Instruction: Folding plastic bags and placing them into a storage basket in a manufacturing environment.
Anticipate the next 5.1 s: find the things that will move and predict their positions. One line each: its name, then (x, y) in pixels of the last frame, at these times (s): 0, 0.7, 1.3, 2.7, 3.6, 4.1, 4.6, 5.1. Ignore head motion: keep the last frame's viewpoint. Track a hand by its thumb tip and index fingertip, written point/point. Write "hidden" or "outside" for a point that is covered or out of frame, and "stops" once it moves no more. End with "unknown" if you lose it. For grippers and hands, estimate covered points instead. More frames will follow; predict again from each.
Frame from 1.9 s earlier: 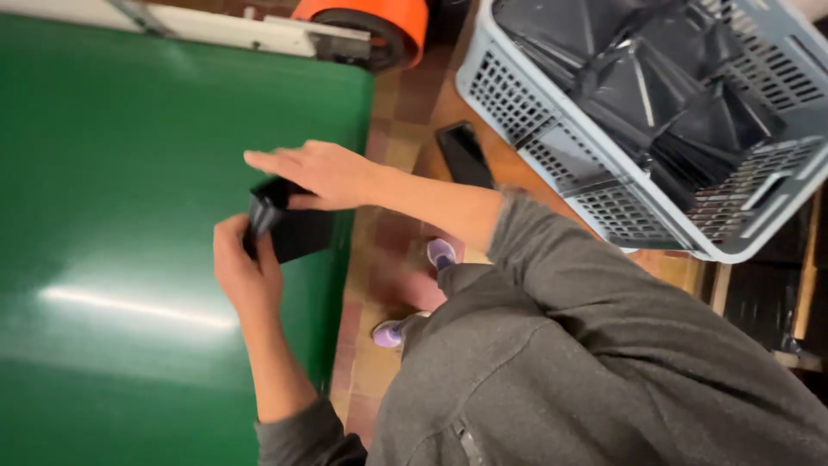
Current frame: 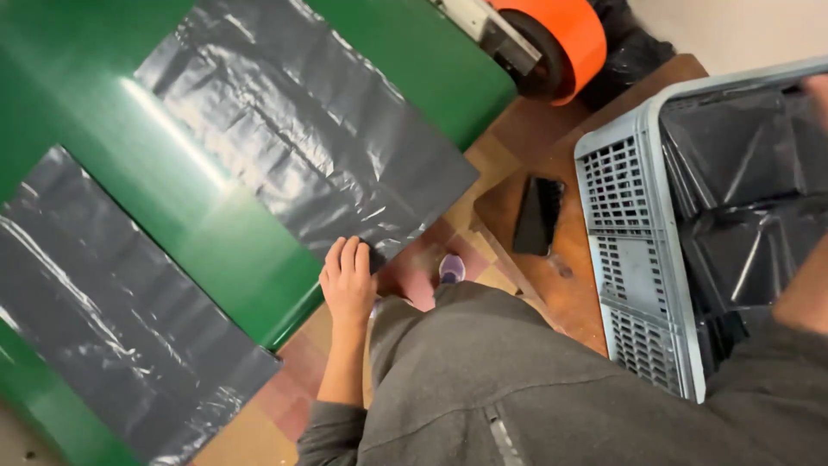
black plastic bag: (304, 123) (325, 141) (376, 129) (351, 156) (332, 168) (326, 119) (342, 97) (399, 104)
black plastic bag: (116, 311) (116, 311) (116, 311) (116, 311) (116, 311) (116, 311) (116, 311) (22, 243)
left hand: (360, 264)/(356, 242) (240, 209)/(234, 201) (227, 77)/(218, 78) (310, 226)/(293, 209) (252, 160)/(299, 189) (262, 137)/(252, 148) (229, 257)/(191, 239) (126, 342)/(116, 320)
right hand: (724, 159)/(760, 89) (397, 157)/(388, 135) (354, 24)/outside (414, 169)/(409, 166) (360, 205)/(360, 197) (276, 166)/(268, 152) (274, 157)/(246, 127) (249, 286)/(207, 273)

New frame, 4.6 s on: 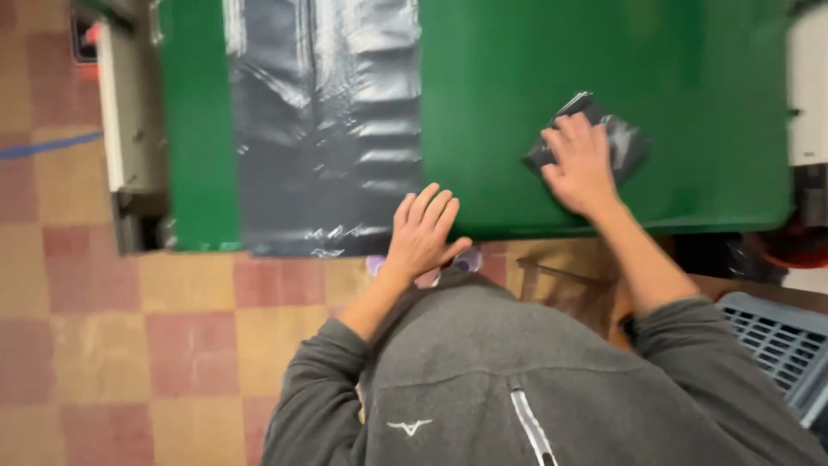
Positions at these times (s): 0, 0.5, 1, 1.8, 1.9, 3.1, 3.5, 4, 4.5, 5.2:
black plastic bag: (589, 142) (640, 181) (640, 181) (640, 181) (640, 181) (640, 181) (640, 181) (640, 181) hidden hidden
black plastic bag: (327, 116) (391, 123) (399, 119) (389, 99) (389, 98) (425, 188) (458, 165) (628, 182) (658, 187) (770, 359)
left hand: (464, 232)/(451, 198) (319, 241)/(329, 219) (324, 168)/(319, 156) (366, 53)/(356, 39) (353, 53)/(363, 56) (402, 177)/(401, 193) (440, 150)/(421, 142) (620, 173)/(611, 162) (653, 173)/(637, 155) outside
right hand: (545, 170)/(548, 132) (437, 258)/(424, 228) (496, 181)/(500, 167) (447, 38)/(447, 21) (444, 41)/(444, 24) (423, 234)/(416, 223) (478, 193)/(469, 189) (651, 201)/(672, 193) (697, 197)/(737, 193) (824, 393)/outside

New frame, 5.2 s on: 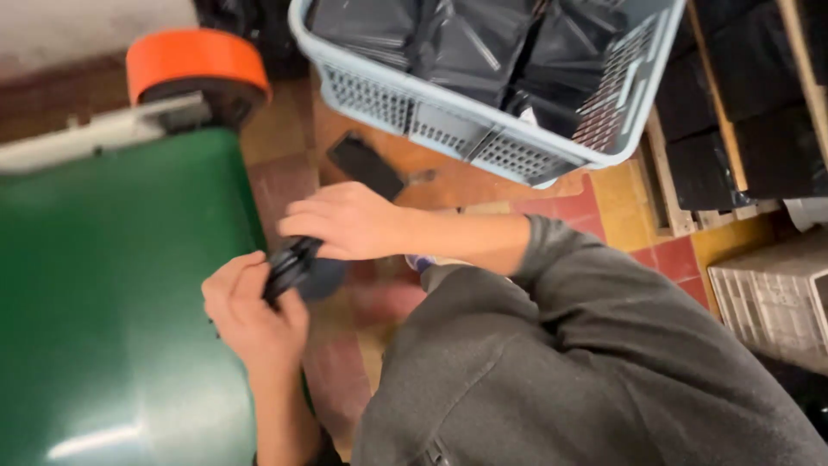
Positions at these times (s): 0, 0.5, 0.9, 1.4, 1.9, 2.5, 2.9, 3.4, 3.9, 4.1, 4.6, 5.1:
black plastic bag: (300, 269) outside hidden hidden hidden hidden hidden hidden hidden hidden hidden hidden
black plastic bag: hidden hidden (21, 339) (21, 339) (90, 386) (158, 329) (127, 355) (167, 325) (185, 287) (177, 300) (228, 271) (226, 340)
left hand: (276, 275)/(257, 260) (343, 291)/(315, 280) (337, 316)/(301, 312) (316, 311)/(272, 307) (229, 397)/(222, 392) (94, 396)/(107, 404) (123, 377)/(135, 346) (166, 392)/(175, 377) (226, 296)/(170, 310) (249, 338)/(190, 335) (183, 311)/(225, 306) (233, 394)/(212, 414)
right hand: (311, 255)/(287, 228) outside outside (318, 302)/(263, 281) (229, 204)/(214, 198) (89, 269)/(48, 263) (59, 294)/(35, 299) (220, 252)/(206, 261) (206, 308)/(160, 284) (188, 239)/(143, 208) (285, 245)/(285, 248) (276, 323)/(273, 310)

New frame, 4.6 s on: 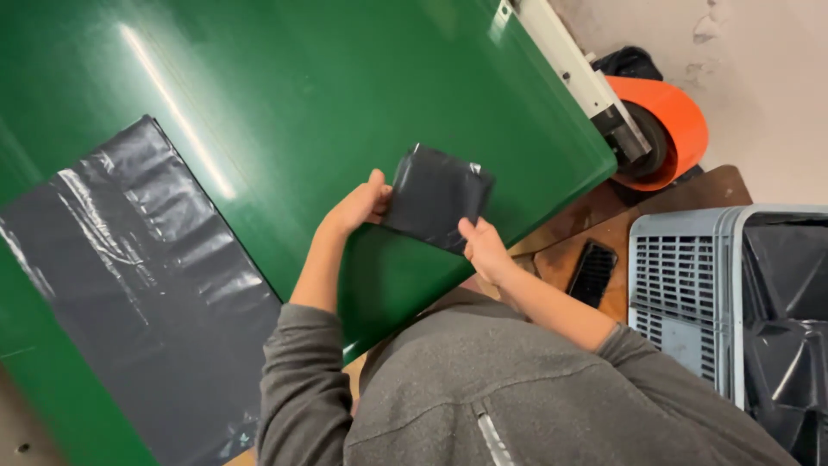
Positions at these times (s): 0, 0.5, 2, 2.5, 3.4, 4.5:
black plastic bag: (437, 198) (405, 227) (405, 213) stops
black plastic bag: (136, 298) (136, 298) (128, 314) (102, 332) (155, 358) (326, 283)
left hand: (389, 180)/(401, 209) (350, 267)/(322, 259) (15, 276)/(3, 274) outside/(77, 295) (170, 416)/(162, 416) (275, 299)/(264, 295)
right hand: (463, 225)/(454, 224) (427, 267)/(438, 258) (156, 225)/(148, 202) (150, 268)/(126, 253) (184, 416)/(155, 412) (355, 283)/(368, 257)

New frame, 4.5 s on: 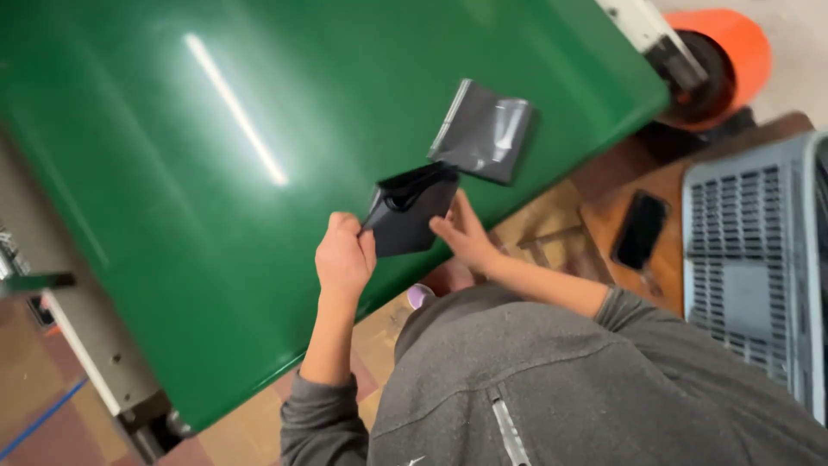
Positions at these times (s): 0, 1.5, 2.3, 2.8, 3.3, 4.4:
black plastic bag: (411, 211) (784, 112) (800, 76) hidden hidden hidden
black plastic bag: hidden hidden hidden hidden (195, 49) (327, 198)
left hand: (368, 227)/(358, 224) (701, 141)/(726, 101) (582, 171)/(582, 145) (528, 209)/(519, 191) (478, 264)/(450, 235) (282, 297)/(275, 286)
right hand: (433, 222)/(441, 196) (824, 128)/outside (771, 78)/(809, 50) (778, 80)/(813, 50) (792, 89)/(810, 68) (430, 202)/(422, 194)

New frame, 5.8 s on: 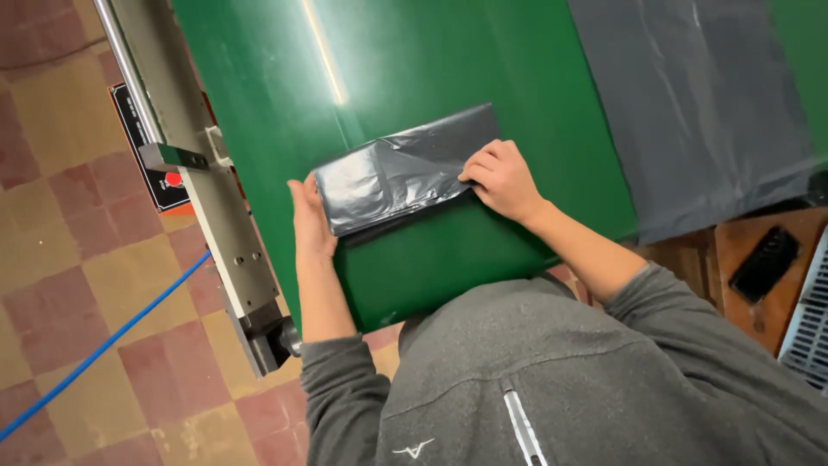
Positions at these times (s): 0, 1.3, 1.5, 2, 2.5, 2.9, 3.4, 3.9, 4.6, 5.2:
black plastic bag: (408, 175) (463, 191) (469, 214) (486, 220) stops
black plastic bag: (699, 104) (699, 104) (699, 104) (724, 98) (694, 101) (661, 105) (664, 98) (704, 104) (743, 146) (747, 133)
left hand: (287, 184)/(333, 163) (455, 178)/(424, 187) (587, 255)/(583, 230) (710, 269)/(729, 249) (651, 67)/(639, 79) (613, 27)/(596, 33) (710, 49)/(681, 42) (630, 96)/(630, 93) (740, 121)/(730, 155) (748, 126)/(733, 121)
right hand: (473, 182)/(466, 179) (525, 226)/(517, 216) (648, 294)/(666, 253) outside/(825, 205) outside outside outside outside (747, 205)/(737, 198) (772, 160)/(760, 152)

